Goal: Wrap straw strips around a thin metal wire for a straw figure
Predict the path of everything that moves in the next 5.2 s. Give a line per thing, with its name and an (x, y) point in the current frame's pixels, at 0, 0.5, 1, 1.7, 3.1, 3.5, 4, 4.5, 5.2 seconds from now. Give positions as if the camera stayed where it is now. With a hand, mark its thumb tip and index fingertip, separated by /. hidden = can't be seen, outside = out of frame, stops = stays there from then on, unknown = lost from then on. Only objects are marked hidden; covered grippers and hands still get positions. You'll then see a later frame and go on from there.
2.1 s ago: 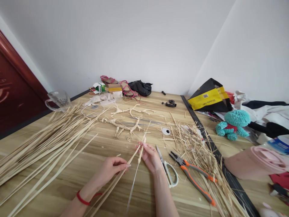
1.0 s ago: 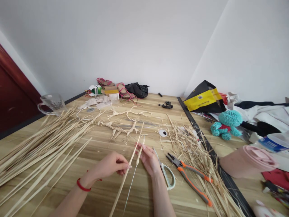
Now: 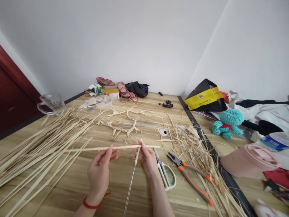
long flat straw strip: (112, 148) (114, 150) (118, 173) hidden (189, 155) (192, 161) (191, 161) (190, 163) (190, 165)
left hand: (113, 151)/(114, 148) (129, 141)/(136, 143) (140, 141)/(143, 142) (138, 142)/(141, 140) (139, 142)/(141, 141) stops
right hand: (143, 145)/(138, 143) (145, 144)/(140, 148) (149, 143)/(145, 144) unknown

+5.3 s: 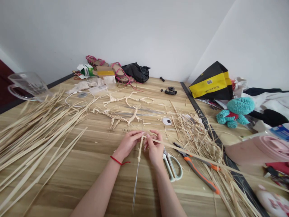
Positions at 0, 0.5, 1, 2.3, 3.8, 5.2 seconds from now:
straw-wrapped metal wire: (139, 158) (139, 158) (139, 158) (139, 158) (139, 158) (131, 155)
long flat straw strip: (205, 160) (204, 171) (199, 174) (194, 176) (193, 170) (190, 174)
right hand: (148, 135)/(151, 133) (148, 136)/(150, 133) (147, 137)/(149, 133) (146, 137)/(147, 134) (147, 137)/(144, 144) (142, 137)/(141, 143)

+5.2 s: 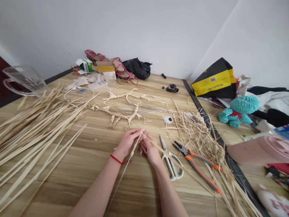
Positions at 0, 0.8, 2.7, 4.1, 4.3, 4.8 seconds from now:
long flat straw strip: (192, 174) (149, 151) (159, 168) (161, 167) stops
left hand: (144, 132)/(146, 131) (140, 127)/(141, 125) unknown
right hand: (143, 135)/(142, 141) (134, 150)/(132, 152) (142, 132)/(138, 135) (144, 133)/(139, 135) stops

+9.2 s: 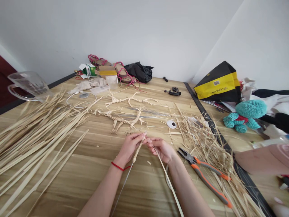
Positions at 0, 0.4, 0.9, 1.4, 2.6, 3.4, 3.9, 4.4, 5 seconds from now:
straw-wrapped metal wire: (134, 160) (134, 160) (133, 160) (134, 159) (134, 160) (134, 160) (134, 160) (135, 160) (140, 163)
long flat straw strip: (169, 181) (168, 182) (168, 182) (167, 182) (168, 183) (169, 182) (169, 181) (173, 181) (176, 181)
left hand: (146, 136)/(148, 137) (146, 136)/(148, 136) (146, 135)/(148, 136) (146, 135)/(148, 138) (146, 136)/(149, 136) (146, 136)/(149, 137) (146, 137)/(149, 138) (146, 136)/(145, 132) (153, 147)/(155, 142)
right hand: (148, 144)/(145, 142) (148, 144)/(144, 141) (147, 142)/(144, 142) (147, 144)/(144, 143) (148, 142)/(144, 142) (148, 140)/(145, 142) (148, 140)/(145, 142) (153, 136)/(151, 140) (155, 133)/(153, 137)

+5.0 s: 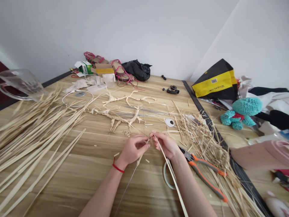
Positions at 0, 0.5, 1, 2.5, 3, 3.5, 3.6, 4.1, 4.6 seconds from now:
straw-wrapped metal wire: (138, 162) (136, 162) (133, 159) (135, 161) stops
long flat straw strip: (174, 179) (171, 181) (160, 175) (152, 177) (150, 178) (153, 179) (153, 179) (151, 178) (152, 177)
left hand: (151, 146)/(153, 140) (149, 140)/(151, 141) (143, 135)/(145, 136) (143, 138)/(145, 137) (143, 139)/(145, 141) (143, 138)/(145, 138) (143, 138)/(144, 140) (143, 137)/(142, 139) (143, 136)/(143, 136)
right hand: (153, 132)/(151, 136) (153, 131)/(149, 135) (142, 142)/(141, 139) (143, 144)/(142, 142) (141, 145)/(140, 143) (141, 145)/(141, 144) (141, 145)/(141, 144) (142, 144)/(142, 142) (143, 145)/(142, 142)

